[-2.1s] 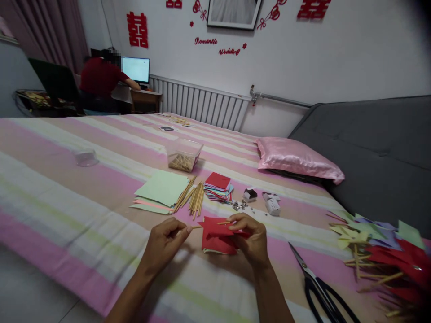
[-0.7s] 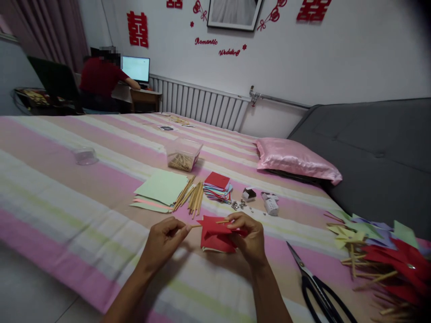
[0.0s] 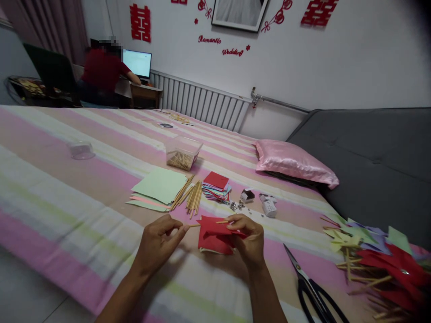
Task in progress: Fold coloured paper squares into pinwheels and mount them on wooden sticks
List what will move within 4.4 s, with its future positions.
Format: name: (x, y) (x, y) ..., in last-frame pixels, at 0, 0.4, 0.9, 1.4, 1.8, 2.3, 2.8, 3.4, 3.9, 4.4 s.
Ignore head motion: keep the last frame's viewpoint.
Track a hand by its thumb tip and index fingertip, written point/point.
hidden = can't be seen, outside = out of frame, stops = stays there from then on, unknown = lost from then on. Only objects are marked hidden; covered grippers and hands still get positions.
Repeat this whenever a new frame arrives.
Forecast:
red paper pinwheel on a wooden stick: (220, 228) (221, 229) (222, 228) (222, 228) (218, 206) (217, 212) (218, 211) (220, 218) (220, 214) (220, 214)
left hand: (187, 227)/(185, 233) (187, 227)/(186, 233) (188, 228)/(188, 233) (190, 229)/(189, 235) (186, 224)/(185, 238) (184, 230)/(184, 243) (185, 232)/(187, 244) (184, 237)/(187, 247) (185, 236)/(188, 247) (185, 234)/(188, 246)
right hand: (226, 232)/(230, 231) (228, 232)/(230, 231) (228, 231)/(231, 230) (226, 226)/(232, 224) (237, 214)/(239, 204) (231, 218)/(235, 210) (216, 230)/(222, 220) (236, 216)/(239, 209) (230, 220)/(235, 210) (223, 224)/(232, 209)

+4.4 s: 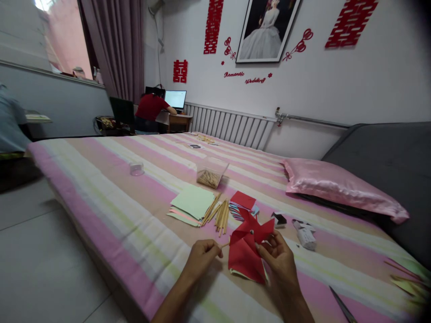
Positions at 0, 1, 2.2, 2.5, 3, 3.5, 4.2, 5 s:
red paper pinwheel on a wooden stick: (252, 231) (252, 231) (260, 233) (261, 235) (263, 235) (262, 234) (259, 234) (254, 228)
left hand: (220, 246)/(222, 259) (220, 247)/(221, 259) (227, 247)/(227, 260) (229, 249)/(228, 262) (229, 250)/(229, 264) (232, 250)/(231, 265) (229, 248)/(229, 261) (225, 243)/(225, 257)
right hand: (256, 243)/(264, 229) (260, 242)/(266, 230) (262, 237)/(261, 235) (261, 236)/(260, 235) (262, 235)/(260, 235) (262, 236)/(262, 234) (279, 233)/(280, 230) (273, 237)/(275, 227)

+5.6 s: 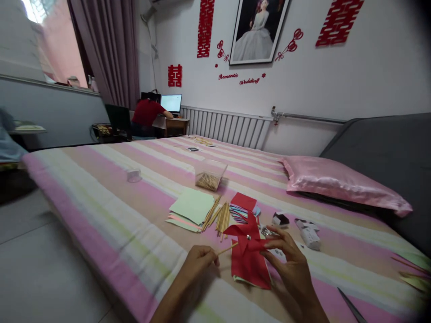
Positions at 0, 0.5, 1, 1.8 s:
red paper pinwheel on a wooden stick: (248, 238) (250, 242) (252, 245) (220, 220)
left hand: (217, 255)/(219, 268) (218, 259)/(220, 271) (218, 259)/(222, 273) (199, 266)/(206, 269)
right hand: (263, 249)/(264, 248) (259, 254)/(258, 253) (259, 253)/(256, 253) (285, 310)/(290, 301)

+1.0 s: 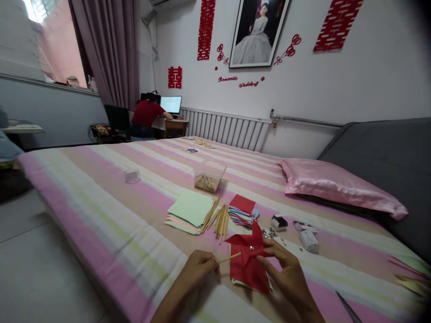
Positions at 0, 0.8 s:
red paper pinwheel on a wooden stick: (251, 248) (219, 222)
left hand: (217, 262)/(220, 276) (198, 269)/(205, 271)
right hand: (258, 256)/(255, 255) (284, 314)/(289, 304)

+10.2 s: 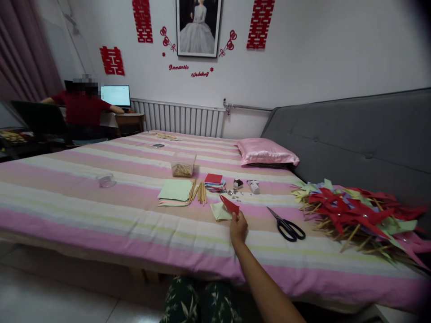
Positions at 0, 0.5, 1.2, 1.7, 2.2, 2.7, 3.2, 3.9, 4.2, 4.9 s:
red paper square with diagonal cuts: hidden (230, 205) (225, 179) (222, 191) (222, 193) (224, 193) (224, 193) (223, 193) (223, 193) (218, 187)
left hand: (229, 259)/(237, 269) (224, 275)/(231, 290) (213, 173)/(221, 184) (221, 188)/(223, 189) (223, 189)/(225, 192) (224, 189)/(226, 191) (224, 189)/(226, 190) (224, 190)/(225, 189) (224, 191)/(225, 190) (217, 186)/(217, 184)

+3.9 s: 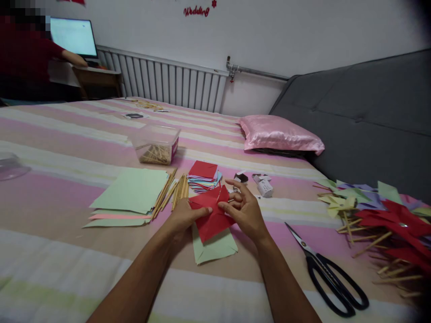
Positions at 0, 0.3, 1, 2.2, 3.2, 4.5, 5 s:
red paper square with diagonal cuts: (213, 213) (213, 213) (203, 198) (207, 200) (208, 211) (206, 208) (195, 198)
left hand: (215, 210)/(217, 201) (215, 210)/(216, 203) (202, 195)/(203, 190) (212, 201)/(208, 198) (206, 202)/(211, 204) (207, 206)/(210, 201) (194, 194)/(195, 188)
right hand: (221, 203)/(226, 182) (225, 197)/(227, 182) (211, 216)/(206, 209) (213, 201)/(217, 208) (215, 205)/(223, 186) (221, 196)/(229, 184) (204, 220)/(195, 208)

